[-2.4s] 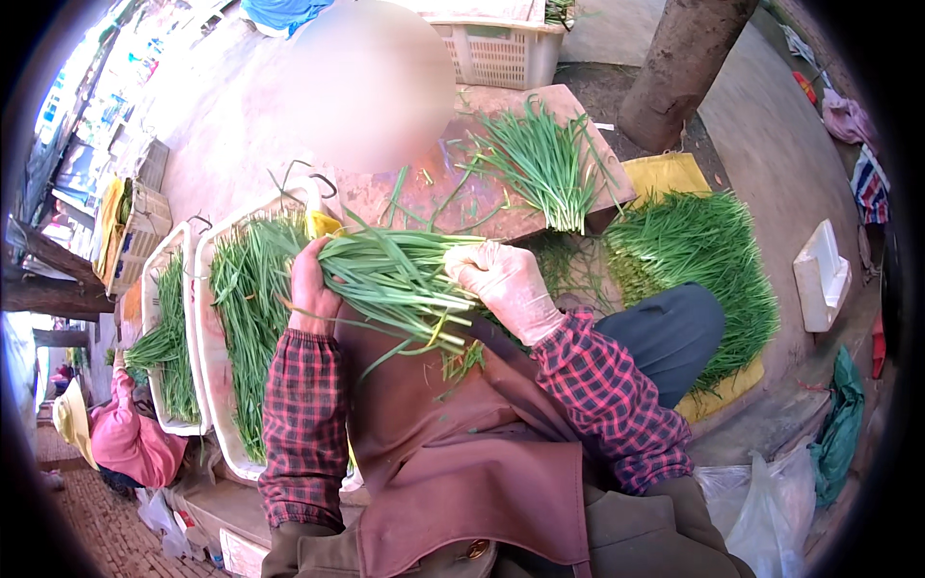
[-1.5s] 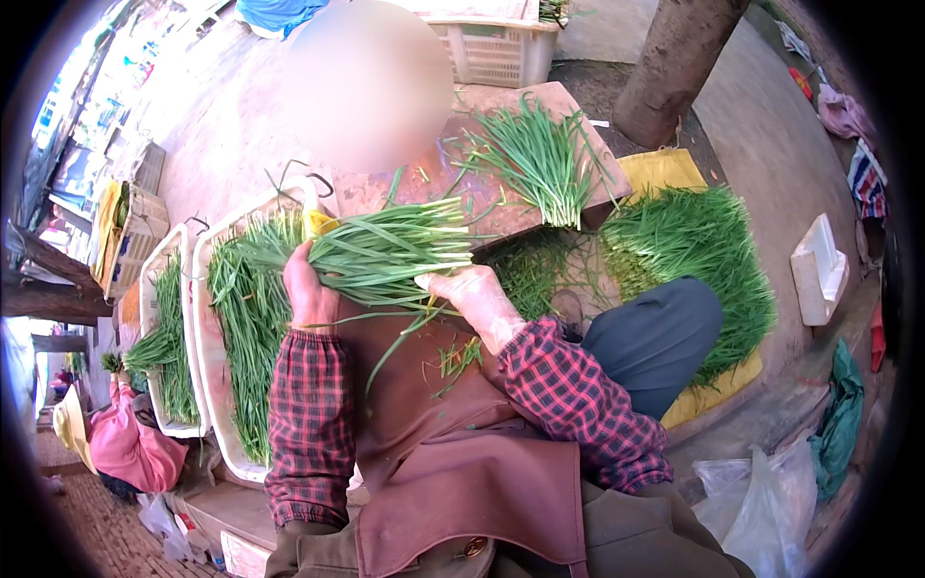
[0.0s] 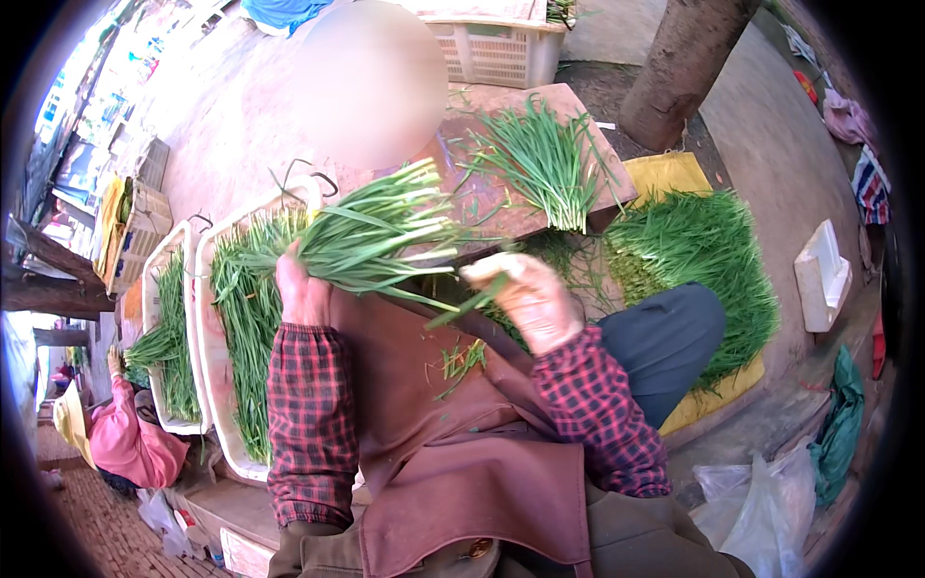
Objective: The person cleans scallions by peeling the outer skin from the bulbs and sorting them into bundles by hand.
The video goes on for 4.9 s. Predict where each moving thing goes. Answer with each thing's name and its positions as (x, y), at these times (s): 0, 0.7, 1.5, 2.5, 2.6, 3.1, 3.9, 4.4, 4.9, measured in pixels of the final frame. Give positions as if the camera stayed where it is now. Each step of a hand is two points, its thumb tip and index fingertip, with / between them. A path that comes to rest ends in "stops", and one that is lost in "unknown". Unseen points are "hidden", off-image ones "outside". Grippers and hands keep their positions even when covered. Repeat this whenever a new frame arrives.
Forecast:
bunch of green scallions: (354, 238) (370, 241) (341, 252) (350, 256) (352, 253) (358, 246) (356, 239) (367, 243) (386, 253)
left hand: (296, 238)/(312, 224) (299, 235)/(315, 222) (275, 228)/(293, 220) (290, 223)/(297, 213) (301, 219)/(307, 211) (331, 213)/(330, 203) (366, 218)/(369, 217) (382, 223)/(382, 224) (391, 227)/(390, 229)
right hand: (505, 265)/(484, 268) (457, 301)/(450, 296) (541, 271)/(528, 268) (465, 279)/(455, 262) (414, 281)/(398, 260) (402, 233)/(392, 232) (397, 241)/(395, 228) (416, 263)/(412, 236) (431, 203)/(419, 206)

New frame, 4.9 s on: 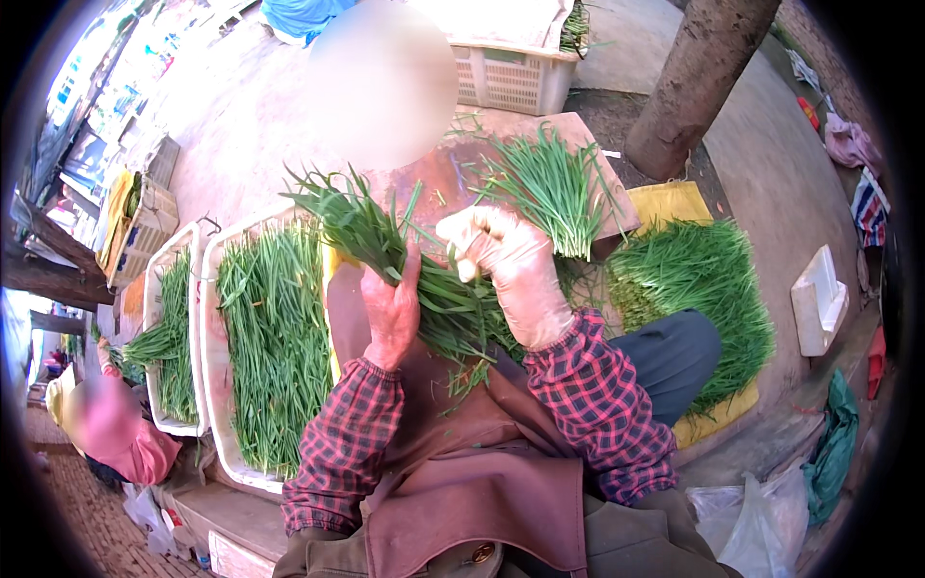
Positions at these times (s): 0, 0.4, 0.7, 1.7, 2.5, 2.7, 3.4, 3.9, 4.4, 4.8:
bunch of green scallions: (405, 275) (387, 279) (380, 281) (406, 297) (392, 282) (396, 289) (382, 299) (381, 288) (382, 287) (365, 285)
left hand: (411, 250)/(409, 251) (356, 234)/(364, 231) (325, 229)/(346, 229) (362, 243)/(383, 247) (332, 243)/(348, 241) (333, 241)/(346, 241) (335, 256)/(346, 249) (330, 250)/(335, 248) (322, 247)/(331, 244) (305, 248)/(315, 246)
right hand: (457, 232)/(445, 234) (624, 238)/(619, 222) (484, 311)/(490, 277) (500, 275)/(510, 249) (444, 347)/(445, 334) (466, 317)/(461, 309) (451, 308)/(449, 288) (454, 328)/(459, 335) (436, 327)/(432, 321) (539, 323)/(541, 310)

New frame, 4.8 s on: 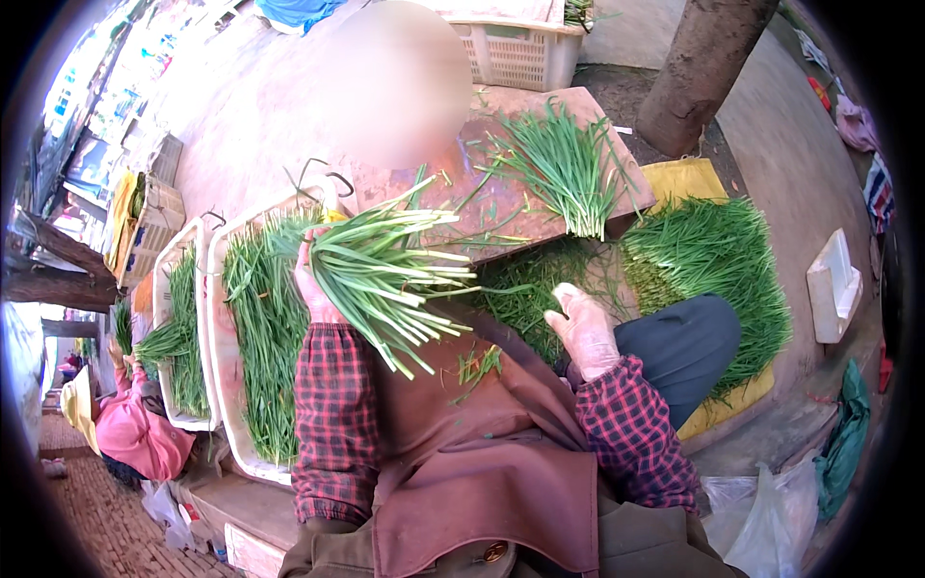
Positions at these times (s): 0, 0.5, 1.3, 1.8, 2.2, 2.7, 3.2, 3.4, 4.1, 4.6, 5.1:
bunch of green scallions: (369, 270) (368, 292) (355, 290) (346, 297) (360, 313) (368, 318) (371, 320) (369, 317) (366, 314) stops
left hand: (305, 235)/(314, 232) (319, 228)/(327, 233) (319, 223)/(326, 234) (284, 231)/(291, 244) (304, 230)/(312, 245) (321, 232)/(327, 250) (325, 236)/(328, 252) (323, 237)/(325, 252) (317, 243)/(320, 256) (302, 238)/(309, 253) (302, 239)/(307, 254)
right hand: (550, 305)/(552, 291) (379, 398)/(363, 373) (425, 337)/(394, 308) (524, 335)/(523, 319) (457, 330)/(455, 302) (469, 320)/(458, 327) (464, 319)/(457, 315) (465, 328)/(465, 313) (482, 343)/(479, 330) (434, 336)/(426, 326) (478, 358)/(469, 369)

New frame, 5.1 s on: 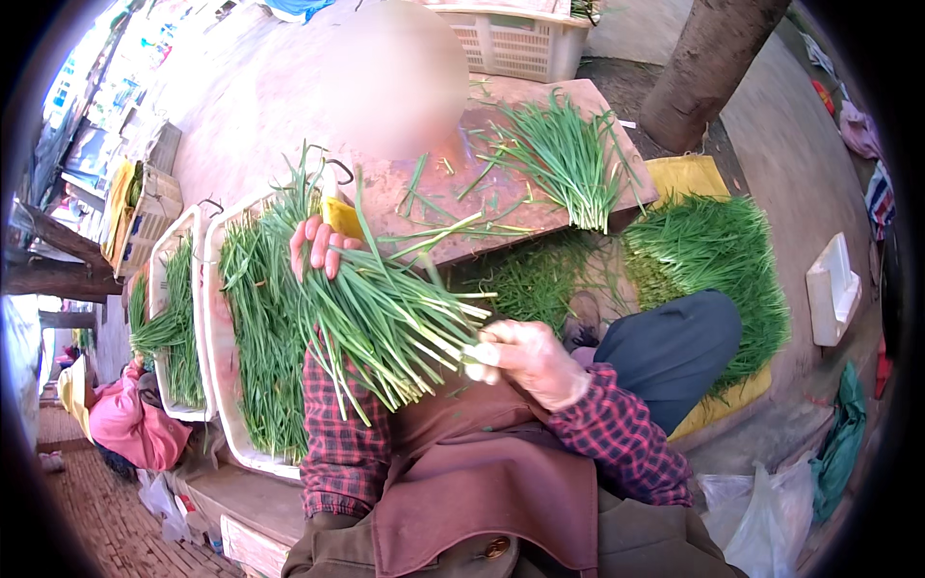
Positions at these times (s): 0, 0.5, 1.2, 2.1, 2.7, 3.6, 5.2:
bunch of green scallions: (361, 301) (351, 296) (362, 291) (361, 305) (351, 300) (353, 301) (373, 283)
left hand: (302, 226)/(306, 240) (294, 224)/(300, 237) (310, 223)/(318, 233) (307, 226)/(314, 242) (284, 241)/(291, 246) (296, 219)/(304, 237) (355, 213)/(368, 233)
right hand: (481, 351)/(472, 361) (462, 329)/(464, 314) (405, 384)/(414, 375) (447, 338)/(435, 323) (532, 319)/(542, 283) (518, 309)/(511, 287) (415, 292)/(413, 276)

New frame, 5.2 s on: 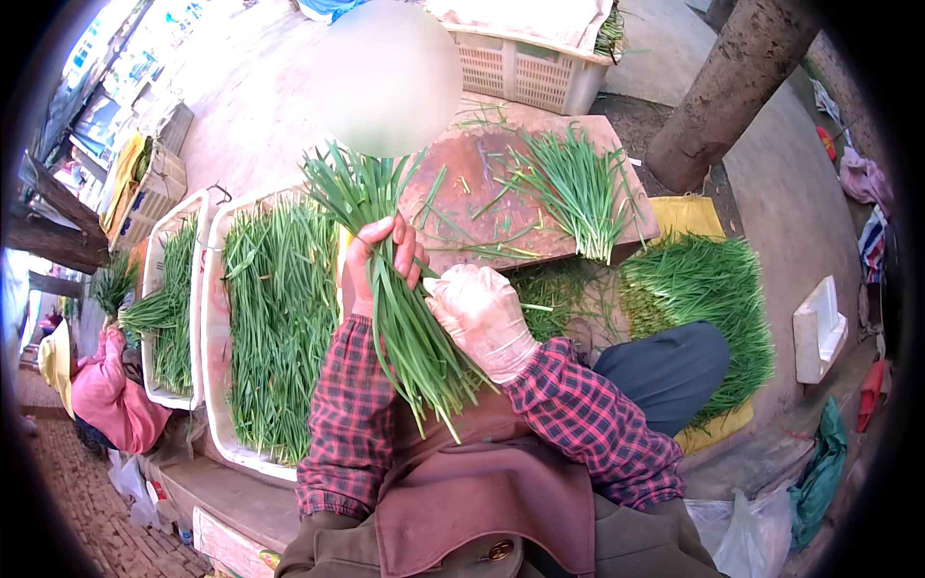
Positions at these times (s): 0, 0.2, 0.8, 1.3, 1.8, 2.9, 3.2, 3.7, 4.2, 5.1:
bunch of green scallions: (393, 289) (396, 289) (397, 282) (498, 260) (524, 257) (438, 288) (436, 293) (435, 294) (445, 282) (414, 320)
left hand: (383, 219)/(394, 239) (376, 218)/(387, 237) (387, 206)/(399, 229) (527, 199)/(516, 205) (439, 273)/(420, 245) (444, 381)/(453, 350) (444, 379)/(450, 353) (442, 379)/(448, 356) (459, 365)/(459, 340) (403, 423)/(413, 395)
right hand: (433, 302)/(433, 286) (459, 288)/(451, 284) (493, 300)/(487, 254) (498, 284)/(464, 276) (524, 260)/(493, 253) (505, 311)/(494, 296) (514, 320)/(508, 310) (544, 268)/(541, 277) (468, 315)/(469, 310) (542, 304)/(539, 284)

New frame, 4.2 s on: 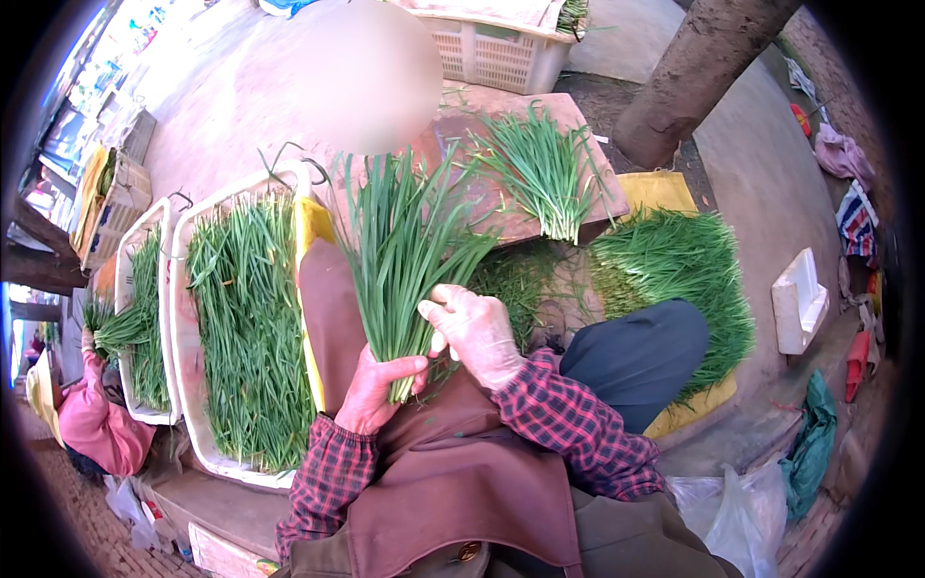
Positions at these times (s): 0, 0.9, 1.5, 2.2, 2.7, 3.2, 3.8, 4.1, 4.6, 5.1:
bunch of green scallions: (402, 275) (375, 316) (385, 316) (398, 307) (403, 317) (409, 326) (412, 336) stops
left hand: (422, 360)/(421, 334) (372, 423)/(380, 393) (381, 428)/(387, 399) (387, 417)/(388, 390) (393, 425)/(395, 400) (397, 432)/(399, 414) stops
right hand: (427, 307)/(429, 302) (504, 291)/(500, 270) (480, 302)/(473, 305) (464, 268)/(460, 226) (473, 260)/(462, 264) (467, 256)/(454, 239) (454, 280)/(448, 292) (460, 289)/(449, 293) (443, 298)/(431, 286) (453, 307)/(442, 303)

